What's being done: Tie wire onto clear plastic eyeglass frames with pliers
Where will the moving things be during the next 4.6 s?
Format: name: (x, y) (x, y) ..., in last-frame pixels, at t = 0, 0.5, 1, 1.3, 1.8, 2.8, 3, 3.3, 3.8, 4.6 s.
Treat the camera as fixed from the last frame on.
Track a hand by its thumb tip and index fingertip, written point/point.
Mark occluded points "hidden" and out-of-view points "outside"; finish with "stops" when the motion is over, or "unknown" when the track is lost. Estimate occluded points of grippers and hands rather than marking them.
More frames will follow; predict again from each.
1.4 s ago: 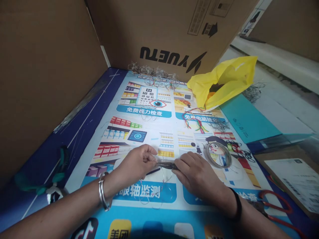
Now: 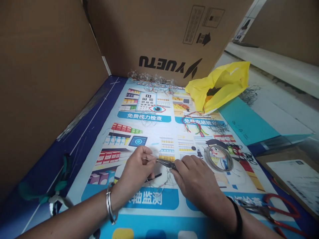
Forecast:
needle-nose pliers: (171, 165) (169, 165) (168, 164) (168, 164) (170, 164) (176, 157) (164, 144) (123, 136) (115, 137) (165, 146)
thin looped wire frame piece: (158, 173) (157, 172) (156, 171) (156, 171) (158, 172) (159, 170) (162, 174) (162, 174) (163, 179) (162, 181)
left hand: (158, 158)/(152, 155) (157, 156)/(151, 154) (156, 155)/(151, 152) (156, 155)/(151, 153) (157, 157)/(152, 155) (157, 160)/(152, 158) (160, 169)/(155, 163) (160, 172)/(157, 165) (157, 172)/(160, 168) (162, 175)/(159, 171)
right hand: (174, 169)/(177, 169) (173, 169)/(175, 168) (175, 170)/(173, 163) (174, 170)/(173, 166) (173, 168)/(176, 169) (178, 162)/(179, 161) (164, 146)/(168, 149) (126, 136)/(136, 137) (124, 138)/(126, 138) (167, 148)/(172, 148)

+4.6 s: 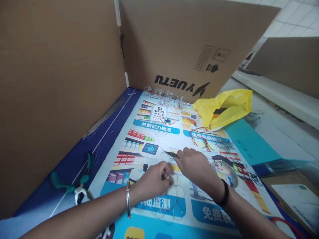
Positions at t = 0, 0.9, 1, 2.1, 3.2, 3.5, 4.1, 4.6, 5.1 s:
needle-nose pliers: (174, 155) (182, 159) (182, 162) (177, 163) (190, 176) (185, 176) (187, 170) (185, 176) (189, 177)
left hand: (172, 181)/(170, 177) (170, 183)/(170, 180) (170, 183)/(170, 180) (169, 184)/(170, 181) (173, 175)/(168, 172) (172, 176)/(168, 173) (173, 180)/(172, 175) (174, 181)/(175, 180) (173, 189)/(175, 190)
right hand: (177, 157)/(181, 159) (183, 162)/(187, 164) (183, 163)/(187, 165) (185, 169)/(185, 171) (192, 180)/(196, 183) (188, 179)/(192, 182) (192, 175)/(195, 177) (188, 180)/(191, 183) (193, 182)/(194, 182)

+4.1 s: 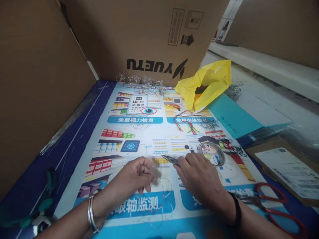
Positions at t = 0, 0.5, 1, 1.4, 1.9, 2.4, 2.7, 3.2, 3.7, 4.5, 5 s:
needle-nose pliers: (173, 161) (171, 168) (175, 168) (171, 168) (169, 175) (169, 173) (169, 173) (170, 171) (171, 172) (171, 174) (172, 169)
thin looped wire frame piece: (155, 183) (157, 185) (158, 189) (156, 187) (153, 187) (154, 187) (154, 187) (154, 186) stops
left hand: (156, 178)/(155, 172) (157, 178)/(158, 177) (157, 187)/(159, 187) (157, 186)/(159, 181) (152, 179)/(152, 174) (150, 181)/(153, 177) (151, 183)/(153, 177) (153, 179)/(152, 175) (155, 176)/(152, 174) (152, 179)/(153, 176) (153, 175)/(152, 175)
right hand: (178, 164)/(181, 166) (174, 171)/(178, 173) (178, 173)/(181, 172) (173, 172)/(176, 170) (169, 179)/(173, 176) (170, 175)/(174, 172) (170, 176)/(173, 172) (171, 174)/(174, 172) (172, 175)/(175, 173) (171, 176)/(174, 175) (173, 172)/(175, 171)

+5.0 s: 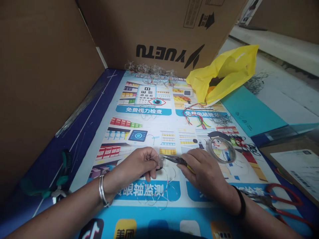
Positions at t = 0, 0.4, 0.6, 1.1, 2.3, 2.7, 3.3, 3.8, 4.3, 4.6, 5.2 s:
needle-nose pliers: (179, 161) (181, 159) (182, 162) (175, 167) (172, 169) (174, 167) (175, 167) (174, 168) stops
right hand: (180, 163)/(182, 162) (183, 162)/(184, 158) (183, 165)/(184, 160) (176, 170)/(178, 166) (175, 173)/(179, 171) (175, 171)/(180, 174) (176, 171)/(179, 172) (176, 172)/(180, 169) (177, 173)/(181, 172) (176, 173)/(180, 175) (176, 176)/(179, 173)

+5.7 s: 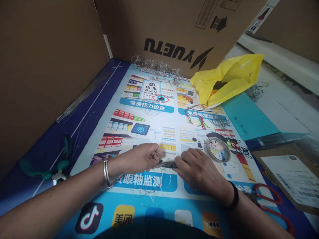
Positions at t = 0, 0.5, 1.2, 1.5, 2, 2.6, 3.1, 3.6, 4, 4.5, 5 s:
needle-nose pliers: (172, 164) (174, 165) (175, 162) (175, 163) (175, 163) (174, 165) (173, 166) (173, 166) (174, 162) (183, 160) (186, 155)
thin looped wire frame piece: (160, 170) (160, 169) (160, 165) (160, 165) (160, 168) (160, 170) (160, 170) (159, 170) (160, 167) (162, 164) (163, 162)
left hand: (160, 161)/(162, 161) (159, 160)/(162, 159) (165, 159)/(161, 154) (163, 160)/(161, 155) (162, 164)/(162, 157) (160, 164)/(163, 158) (160, 165)/(162, 159) (160, 165)/(162, 159) (160, 161)/(162, 156) (165, 158)/(161, 152) (165, 157)/(161, 152)
right hand: (176, 167)/(179, 166) (175, 168)/(179, 169) (176, 167)/(176, 167) (176, 167)/(177, 168) (178, 166)/(180, 164) (177, 169)/(178, 163) (178, 169)/(178, 164) (176, 169)/(179, 166) (177, 166)/(180, 163) (186, 165)/(186, 160) (188, 160)/(188, 155)

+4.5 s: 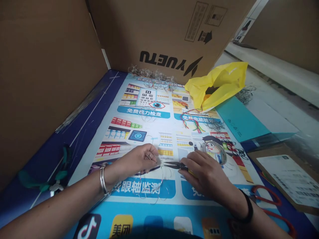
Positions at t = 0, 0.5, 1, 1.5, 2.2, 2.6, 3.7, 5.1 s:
needle-nose pliers: (179, 165) (182, 159) (181, 161) (182, 165) (182, 164) (182, 164) (180, 172) (180, 170)
thin looped wire frame piece: (159, 170) (160, 168) (161, 169) (162, 170) (164, 170) stops
left hand: (162, 164)/(158, 158) (162, 163)/(158, 158) (163, 161)/(159, 160) (159, 158)/(158, 155) (161, 160)/(160, 158) (163, 161)/(164, 152) (160, 156)/(161, 162) (159, 156)/(160, 161)
right hand: (183, 169)/(183, 165) (185, 165)/(184, 160) (184, 165)/(185, 164) (184, 168)/(188, 170) (186, 168)/(191, 171) (186, 168)/(190, 171) (183, 175)/(187, 175) (183, 173)/(187, 175)

